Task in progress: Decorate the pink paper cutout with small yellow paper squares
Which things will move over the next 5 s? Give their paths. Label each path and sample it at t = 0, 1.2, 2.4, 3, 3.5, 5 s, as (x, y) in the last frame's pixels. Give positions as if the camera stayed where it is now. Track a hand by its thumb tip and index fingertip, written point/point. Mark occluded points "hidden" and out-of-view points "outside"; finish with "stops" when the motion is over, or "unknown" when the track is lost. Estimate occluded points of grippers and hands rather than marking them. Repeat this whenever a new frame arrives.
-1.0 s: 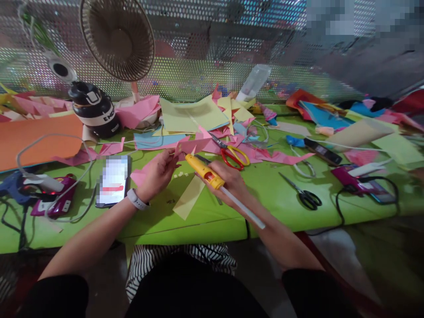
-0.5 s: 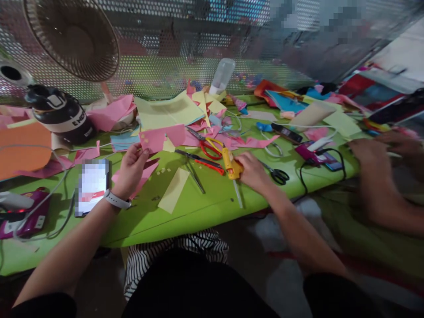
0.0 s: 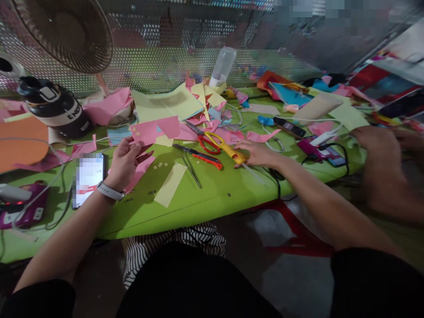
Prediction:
yellow hot glue gun: (235, 155) (221, 158) stops
metal tweezers: (192, 170) (184, 169) (168, 170) (171, 164) (169, 170) (166, 182)
right hand: (235, 167)/(233, 154) (195, 175)/(194, 177) (172, 172)/(166, 167) (171, 167)/(169, 164) (171, 173)/(167, 169) (170, 183)/(160, 177)

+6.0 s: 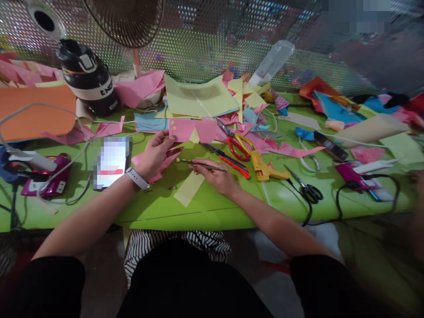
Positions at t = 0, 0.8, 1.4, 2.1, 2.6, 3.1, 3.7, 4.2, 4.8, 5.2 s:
pink paper cutout: (193, 128) (192, 129) (194, 136) (201, 135) (202, 133) (204, 131) (203, 133) (205, 133) (205, 133) (203, 136)
metal tweezers: (205, 166) (207, 159) (206, 159) (219, 142) (221, 142) (221, 143) (220, 148) (220, 147) (219, 148) (256, 138)
small yellow paper square: (178, 160) (184, 162) (183, 161) (186, 143) (186, 140) (187, 139) (186, 140) (187, 140) (186, 140) (182, 140)
left hand: (177, 137)/(176, 136) (177, 138)/(176, 137) (180, 145)/(181, 143) (186, 145)/(186, 143) (185, 145)/(187, 142) (188, 145)/(187, 142) (185, 144)/(185, 143) (187, 145)/(186, 144) (186, 144)/(185, 143) (182, 141)/(180, 142)
right hand: (194, 169)/(189, 163) (198, 158)/(195, 159) (194, 160)/(191, 159) (214, 138)/(209, 135) (214, 140)/(209, 138) (212, 143)/(209, 139) (209, 147)/(206, 145) (211, 146)/(208, 142) (208, 148)/(205, 143) (244, 128)/(242, 116)

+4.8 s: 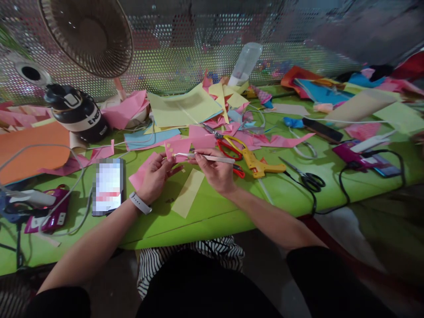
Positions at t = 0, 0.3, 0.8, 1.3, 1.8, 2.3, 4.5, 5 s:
pink paper cutout: (190, 145) (189, 148) (188, 152) (185, 156) (183, 187) (160, 168) (174, 184) (174, 182)
metal tweezers: (205, 157) (237, 143) (221, 149) (221, 153) (210, 170) (201, 158) hidden hidden
small yellow paper square: (173, 155) (171, 154) (167, 155) (164, 160) hidden hidden hidden hidden
right hand: (194, 160)/(193, 154) (223, 136)/(220, 125) (202, 152)/(202, 142) (199, 156)/(198, 143) (191, 177)/(183, 161) (204, 168)/(196, 164) unknown

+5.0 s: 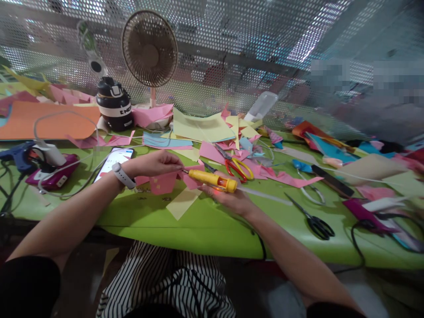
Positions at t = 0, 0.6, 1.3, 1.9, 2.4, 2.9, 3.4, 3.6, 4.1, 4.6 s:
pink paper cutout: (178, 176) (176, 175) (175, 165) (175, 165) (175, 165) (174, 164) (173, 162) (175, 163) (174, 164) (180, 173)
yellow hot glue gun: hidden (213, 183) (258, 177) (261, 189) stops
metal tweezers: hidden (211, 175) (211, 175) (207, 176) (240, 174) (231, 171) (207, 181) (207, 177) (211, 182) (219, 179)
small yellow paper square: hidden hidden hidden hidden hidden hidden hidden hidden (183, 179) (189, 170)
left hand: (183, 171)/(184, 176) (184, 170)/(185, 176) (184, 161)/(178, 162) (182, 159)/(178, 160) (182, 159)/(178, 162) (179, 157)/(176, 160) (178, 156)/(175, 159) (180, 157)/(176, 161) (179, 158)/(176, 162) (185, 167)/(184, 171)

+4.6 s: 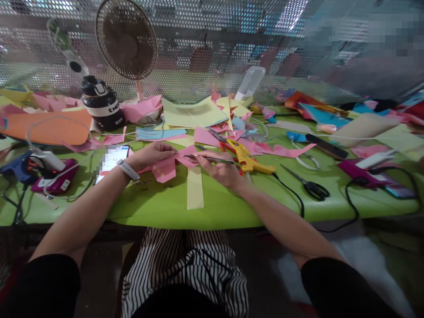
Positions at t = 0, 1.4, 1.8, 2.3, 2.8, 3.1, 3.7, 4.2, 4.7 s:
metal tweezers: (211, 159) (217, 149) (216, 150) (216, 150) (215, 151) (216, 151) (226, 143) (217, 156) (222, 155)
right hand: (196, 158)/(191, 158) (206, 147)/(204, 147) (207, 147)/(206, 146) (206, 148)/(204, 147) (206, 149)/(203, 149) (205, 149)/(203, 149) (217, 138)/(213, 136) (200, 152)/(197, 150) (206, 151)/(202, 147)

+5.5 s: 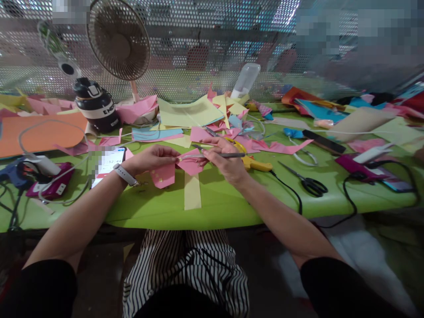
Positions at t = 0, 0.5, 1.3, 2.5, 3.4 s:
right hand: (202, 151)/(200, 139) (200, 152)/(199, 138) (203, 148)/(203, 139) (202, 149)/(201, 146) (201, 149)/(202, 148)

